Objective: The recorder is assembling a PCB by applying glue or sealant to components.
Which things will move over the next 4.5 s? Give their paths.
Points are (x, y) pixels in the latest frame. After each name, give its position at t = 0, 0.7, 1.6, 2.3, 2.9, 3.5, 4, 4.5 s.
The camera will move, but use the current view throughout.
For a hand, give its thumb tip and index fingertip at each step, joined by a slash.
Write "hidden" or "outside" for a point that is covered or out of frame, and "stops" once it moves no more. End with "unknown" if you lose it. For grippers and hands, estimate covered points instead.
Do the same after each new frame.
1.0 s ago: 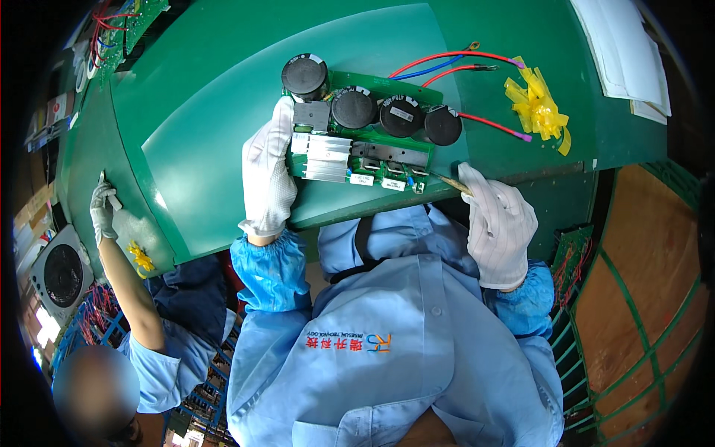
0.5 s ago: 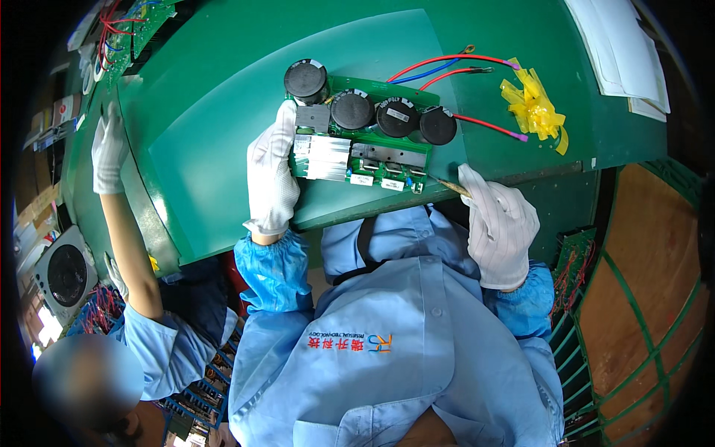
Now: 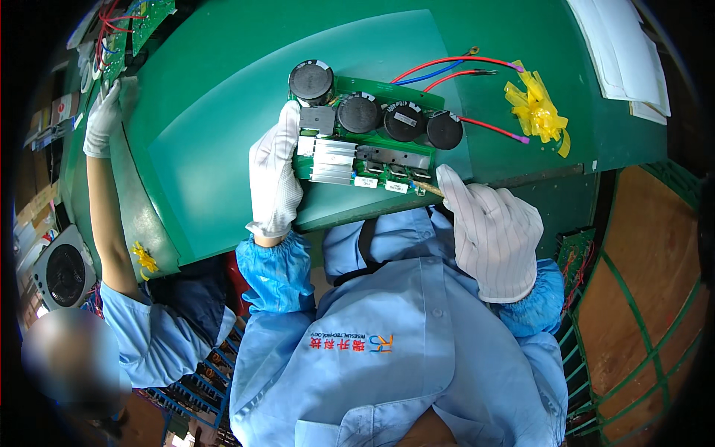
green circuit board with capacitors and wires: (369, 136) (370, 137) (374, 135) (373, 131) (372, 131) (372, 130) (372, 130) (300, 88)
thin wooden-handled applicator tool: (431, 189) (423, 187) (425, 179) (434, 179) (433, 178) (433, 178) (436, 176) (497, 185)
left hand: (287, 144)/(298, 103) (293, 140)/(300, 103) (296, 144)/(306, 103) (296, 140)/(305, 96) (295, 135)/(304, 98) (294, 141)/(303, 98) (290, 142)/(300, 99) (211, 134)/(213, 109)
right hand: (459, 206)/(450, 168) (460, 218)/(442, 172) (458, 187)/(456, 176) (470, 206)/(454, 168) (469, 203)/(454, 169) (467, 203)/(452, 168) (469, 206)/(455, 167) (510, 204)/(517, 173)

